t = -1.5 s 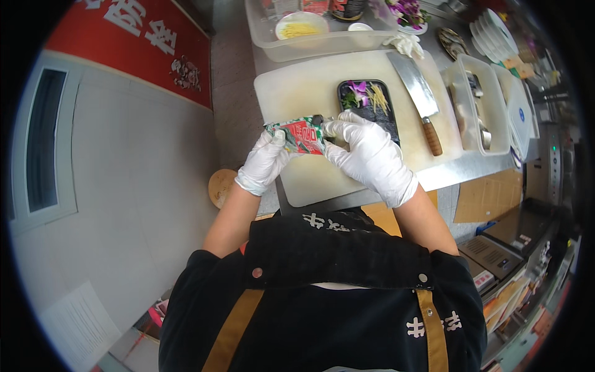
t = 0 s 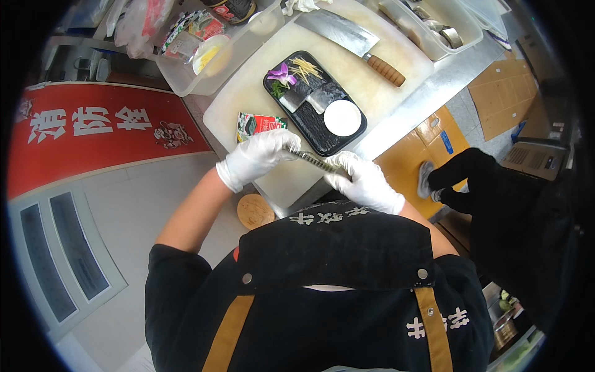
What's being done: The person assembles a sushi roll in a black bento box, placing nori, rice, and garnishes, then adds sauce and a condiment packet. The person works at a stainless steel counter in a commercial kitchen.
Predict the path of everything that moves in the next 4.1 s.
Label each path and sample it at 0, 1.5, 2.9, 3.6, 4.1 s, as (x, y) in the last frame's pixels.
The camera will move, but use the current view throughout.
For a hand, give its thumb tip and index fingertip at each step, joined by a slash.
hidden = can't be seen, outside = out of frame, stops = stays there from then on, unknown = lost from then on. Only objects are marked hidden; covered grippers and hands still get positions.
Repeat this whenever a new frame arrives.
clear plastic seaweed tray: (314, 161) (318, 128) (328, 138) (398, 160) (439, 155)
stack of nori sheets: (314, 161) (319, 133) (311, 129) stops
left hand: (289, 156)/(294, 150) (313, 123)/(308, 100) (294, 124)/(294, 108) (317, 144)/(319, 123) (310, 139)/(308, 123)
right hand: (328, 181)/(330, 165) (333, 144)/(333, 154) (348, 154)/(341, 154) (413, 155)/(408, 156) (446, 167)/(441, 166)

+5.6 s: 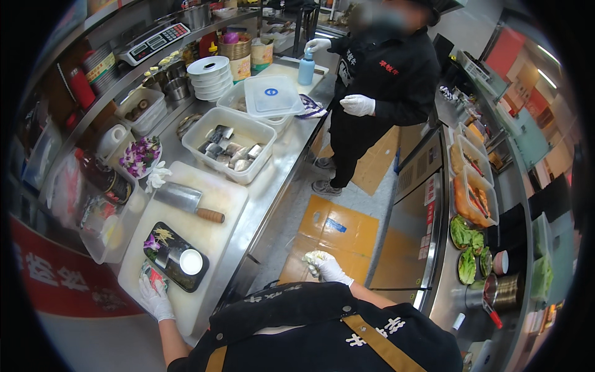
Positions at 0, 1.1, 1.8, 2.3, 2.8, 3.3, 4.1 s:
red and green seaweed wrapper: (155, 278) (155, 277) (161, 277) (162, 276) (163, 283) (167, 293) (168, 292)
clear plastic seaweed tray: (300, 261) (294, 259) (286, 282) (284, 288) (277, 291) (266, 287) (267, 288)
left hand: (157, 282)/(144, 275) (157, 282)/(141, 276) (160, 276)/(146, 258) (162, 276)/(145, 253) (162, 286)/(145, 265) (160, 295)/(160, 272) (166, 307)/(158, 275)
right hand: (307, 255)/(303, 260) (300, 256)/(298, 259) (295, 279)/(292, 282) (293, 289)/(289, 291) (286, 293)/(282, 296) (274, 288)/(272, 291) (271, 289)/(270, 292)

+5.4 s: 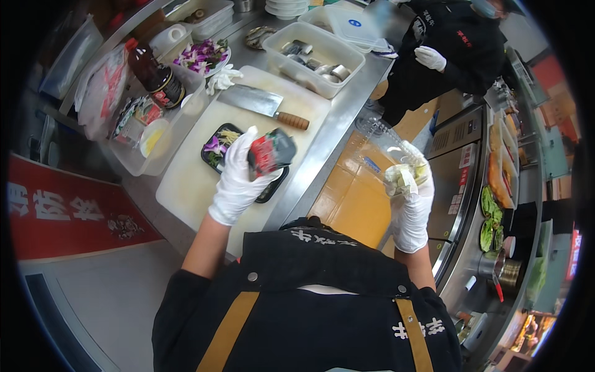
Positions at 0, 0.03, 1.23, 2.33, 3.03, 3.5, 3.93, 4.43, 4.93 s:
red and green seaweed wrapper: (271, 153) (276, 152) (313, 173) (330, 182) (345, 222) (370, 245) (330, 331) (351, 357) hidden
clear plastic seaweed tray: (381, 147) (378, 148) (359, 165) hidden hidden hidden hidden hidden hidden
left hand: (272, 174)/(250, 132) (276, 173)/(253, 130) (302, 190)/(298, 145) (315, 177)/(322, 172) (338, 219)/(337, 213) (338, 229)/(327, 204) (342, 238)/(340, 219) (323, 246)/(322, 229) (321, 271)/(321, 248)
right hand: (403, 175)/(403, 149) (400, 175)/(401, 148) (349, 175)/(352, 148) (347, 185)/(359, 154) (359, 229)/(356, 219) (374, 254)/(376, 248) (331, 338)/(332, 340) (348, 360)/(347, 361) (372, 345)/(371, 345)

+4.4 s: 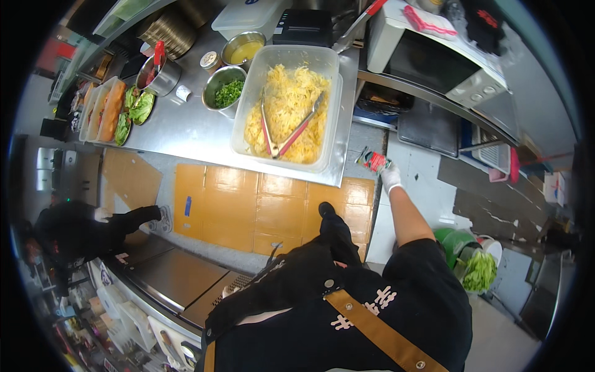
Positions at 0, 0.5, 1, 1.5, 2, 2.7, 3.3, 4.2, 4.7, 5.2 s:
left hand: (231, 283)/(224, 281) (239, 296)/(223, 299) (199, 353)/(195, 366) (232, 369)/outside (236, 371)/outside stops
right hand: (378, 165)/(382, 161) (348, 140)/(351, 136) (266, 198)/(268, 188) (254, 202)/(256, 194) (212, 222)/(215, 219) (220, 209)/(220, 206) (224, 208)/(225, 203) (224, 211)/(226, 206) (223, 214)/(226, 210) (215, 225)/(217, 218)

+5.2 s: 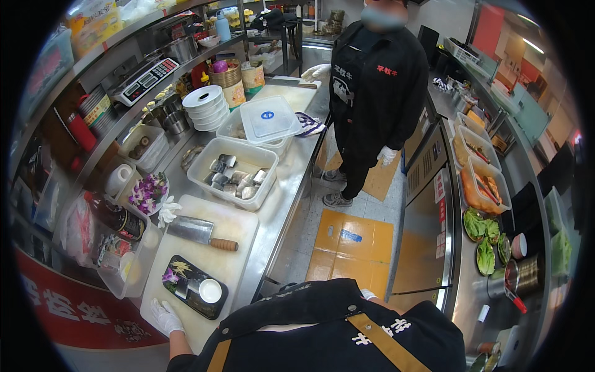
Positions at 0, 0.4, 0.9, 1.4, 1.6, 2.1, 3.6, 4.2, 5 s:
large soy sauce bottle: (117, 218) (117, 218) (117, 218) (117, 218) (117, 218) (115, 215) (264, 323) (266, 324) (250, 303)
red bottle cap: (88, 195) (88, 195) (88, 195) (88, 195) (88, 195) (94, 192) (196, 325) (199, 328) (173, 313)
left hand: (163, 303)/(155, 300) (163, 302)/(155, 299) (171, 301)/(161, 298) (175, 299)/(164, 296) (175, 300)/(164, 298) (175, 306)/(163, 302) (216, 322)/(215, 305) (217, 324)/(216, 307) (181, 304)/(188, 308)
right hand: (350, 300)/(354, 300) (352, 296)/(355, 296) (351, 274)/(355, 277) (199, 190)/(198, 191) (133, 189)/(134, 187) (113, 195)/(114, 198) (250, 322)/(260, 314) (252, 326)/(263, 319) (234, 304)/(241, 294)

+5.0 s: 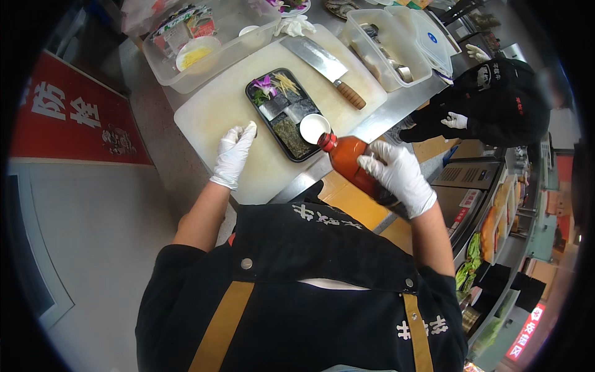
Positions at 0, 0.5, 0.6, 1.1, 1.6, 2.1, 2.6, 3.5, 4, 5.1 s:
large soy sauce bottle: (367, 170) (412, 125) (415, 117) (410, 91) (408, 84) (400, 80) (397, 85) (385, 149) (353, 170) (365, 175)
red bottle cap: (251, 131) (246, 135) (245, 136) (246, 135) (246, 135) (245, 135) (245, 135) (244, 133) (261, 125) (324, 135)
left hand: (256, 125)/(256, 134) (253, 136)/(251, 137) (253, 136)/(251, 136) (255, 135)/(250, 134) (256, 135)/(250, 134) (256, 136)/(250, 134) (255, 136)/(249, 133) (247, 134)/(247, 133) (261, 126)/(258, 120) (322, 131)/(321, 135)
right hand: (362, 162)/(369, 156) (338, 130)/(355, 131) (334, 128)/(352, 127) (332, 115)/(341, 107) (330, 114)/(336, 105) (330, 109)/(335, 100) (323, 117)/(330, 109) (345, 137)/(357, 135) (350, 155)/(352, 157) (352, 172)/(359, 168)

